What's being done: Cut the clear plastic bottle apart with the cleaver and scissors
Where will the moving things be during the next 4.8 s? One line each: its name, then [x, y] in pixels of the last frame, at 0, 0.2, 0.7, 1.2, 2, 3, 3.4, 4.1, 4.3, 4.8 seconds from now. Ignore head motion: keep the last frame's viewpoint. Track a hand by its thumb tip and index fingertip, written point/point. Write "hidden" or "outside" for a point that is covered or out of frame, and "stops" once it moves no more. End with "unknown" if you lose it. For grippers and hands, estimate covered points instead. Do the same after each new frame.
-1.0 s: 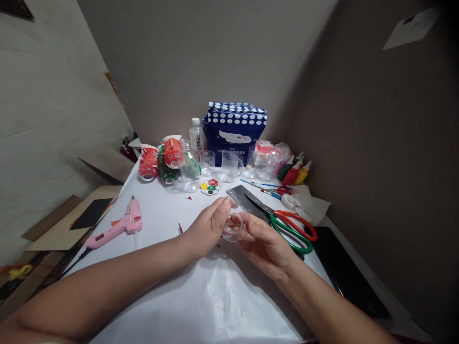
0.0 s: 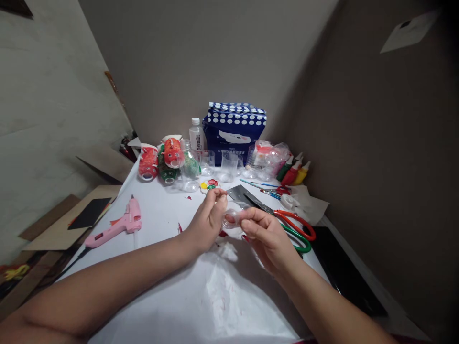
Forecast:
cut clear plastic bottle top: [232, 218] [240, 207] [246, 203] [244, 204] [243, 206] [243, 206] [243, 207] [247, 209] [246, 208] [241, 211]
left hand: [224, 194]/[227, 197] [225, 199]/[227, 200] [233, 223]/[239, 211] [232, 217]/[245, 206] [241, 208]/[243, 213] [240, 221]/[239, 218] [247, 217]/[243, 225] [242, 224]/[237, 224] [244, 220]/[246, 218] [249, 222]/[242, 230]
right hand: [241, 222]/[238, 218] [243, 218]/[246, 212] [244, 219]/[249, 214] [238, 220]/[242, 218] [243, 221]/[255, 228] [248, 216]/[254, 224] [251, 218]/[258, 227] [244, 222]/[250, 225] [244, 221]/[251, 226] [248, 223]/[255, 228]

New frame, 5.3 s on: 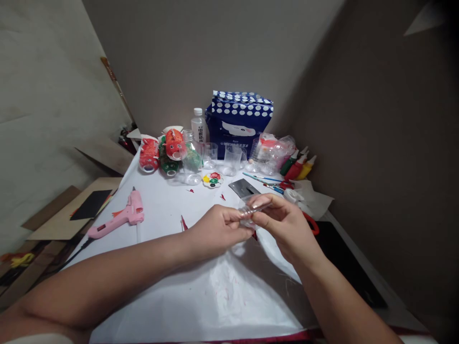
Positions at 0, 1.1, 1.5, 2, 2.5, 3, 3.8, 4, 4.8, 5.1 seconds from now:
cut clear plastic bottle top: [255, 205] [250, 204] [250, 212] [253, 203] [241, 216] [236, 214] [238, 215] [237, 215] [240, 221] [238, 221]
left hand: [259, 229]/[254, 235] [261, 217]/[262, 223] [252, 225]/[261, 225] [248, 221]/[242, 169] [241, 233]/[248, 207] [235, 226]/[238, 209] [233, 227]/[235, 213] [234, 227]/[239, 198] [240, 234]/[243, 215] [240, 233]/[242, 211]
right hand: [253, 214]/[258, 210] [255, 212]/[263, 220] [258, 213]/[265, 220] [266, 196]/[264, 203] [238, 219]/[240, 204] [233, 214]/[232, 202] [233, 220]/[226, 208] [234, 218]/[227, 213] [245, 211]/[229, 216] [243, 213]/[231, 220]

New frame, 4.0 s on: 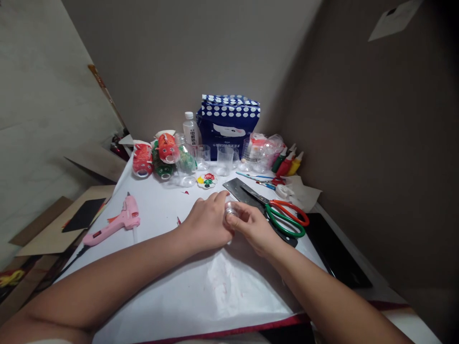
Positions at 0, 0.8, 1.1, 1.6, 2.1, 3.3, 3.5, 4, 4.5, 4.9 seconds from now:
left hand: [229, 223]/[232, 196] [234, 229]/[236, 212] [234, 229]/[235, 208] [232, 222]/[231, 203] [226, 218]/[231, 204] [229, 214]/[239, 198] [231, 216]/[239, 200] [235, 221]/[244, 179] [229, 217]/[240, 201] [235, 220]/[233, 216]
right hand: [227, 214]/[221, 210] [237, 207]/[223, 213] [235, 209]/[225, 216] [234, 202]/[230, 202] [230, 213]/[221, 225] [229, 218]/[221, 225] [228, 221]/[222, 227] [232, 225]/[228, 231] [232, 226]/[223, 231] [236, 231]/[228, 237]

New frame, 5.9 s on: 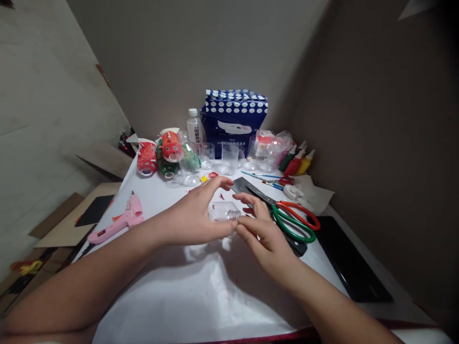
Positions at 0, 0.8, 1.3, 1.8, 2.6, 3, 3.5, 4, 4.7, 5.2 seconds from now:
cut clear plastic bottle top: [225, 211] [229, 227] [238, 227] [238, 229] [240, 232] [239, 238] [229, 236] [236, 227] [238, 229] [234, 225]
left hand: [234, 221]/[235, 187] [228, 236]/[234, 221] [236, 231]/[239, 215] [243, 227]/[242, 211] [244, 228]/[243, 213] [242, 231]/[247, 213] [226, 239]/[253, 184] [227, 226]/[248, 207] [238, 225]/[238, 217] [244, 231]/[243, 210]
right hand: [237, 225]/[229, 238] [229, 232]/[219, 239] [232, 239]/[224, 239] [235, 237]/[222, 244] [235, 242]/[222, 249] [236, 248]/[226, 260] [238, 248]/[222, 251] [231, 237]/[225, 238] [235, 235]/[229, 258] [241, 235]/[251, 208]

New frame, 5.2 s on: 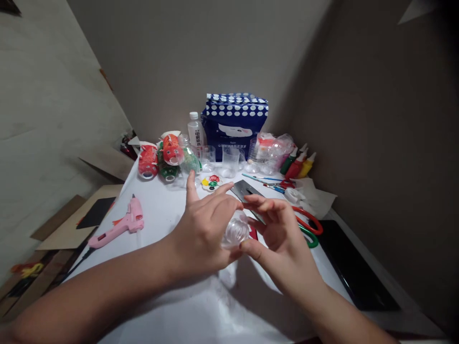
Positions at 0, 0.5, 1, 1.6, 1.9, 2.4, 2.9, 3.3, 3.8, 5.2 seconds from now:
cut clear plastic bottle top: [235, 230] [237, 239] [237, 236] [239, 238] [232, 224] [236, 213] [249, 206] [249, 201] [244, 209] [250, 209]
left hand: [245, 236]/[244, 215] [249, 244]/[252, 228] [247, 237]/[251, 224] [244, 239]/[251, 232] [242, 233]/[247, 211] [238, 232]/[243, 179] [235, 223]/[236, 222] [231, 211]/[249, 206] [252, 228]/[250, 224] [252, 221]/[243, 238]
right hand: [242, 241]/[253, 213] [235, 248]/[225, 215] [227, 240]/[222, 215] [225, 244]/[223, 227] [242, 232]/[230, 205] [239, 227]/[249, 215] [245, 219]/[253, 218] [244, 220]/[249, 216] [249, 214]/[255, 215] [255, 220]/[263, 227]

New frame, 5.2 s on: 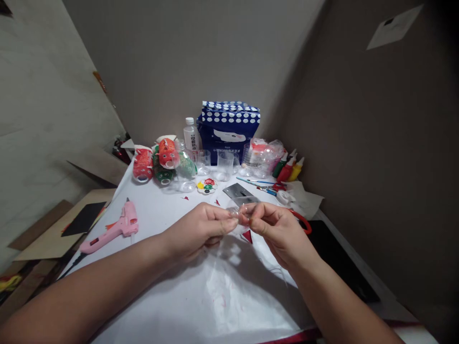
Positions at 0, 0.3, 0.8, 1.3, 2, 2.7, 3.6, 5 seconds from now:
cut clear plastic bottle top: [245, 210] [240, 211] [241, 220] [242, 221] [250, 199] [225, 246] [230, 228] [242, 264]
left hand: [246, 221]/[238, 238] [243, 210]/[243, 224] [248, 220]/[236, 238] [251, 228]/[230, 251] [247, 221]/[227, 176] [228, 267]/[236, 244] [225, 234]/[233, 199] [238, 274]/[246, 251]
right hand: [249, 220]/[256, 227] [236, 229]/[245, 229] [245, 228]/[257, 234] [250, 235]/[263, 235] [269, 203]/[263, 209] [232, 255]/[220, 248] [226, 234]/[224, 246] [238, 269]/[239, 288]

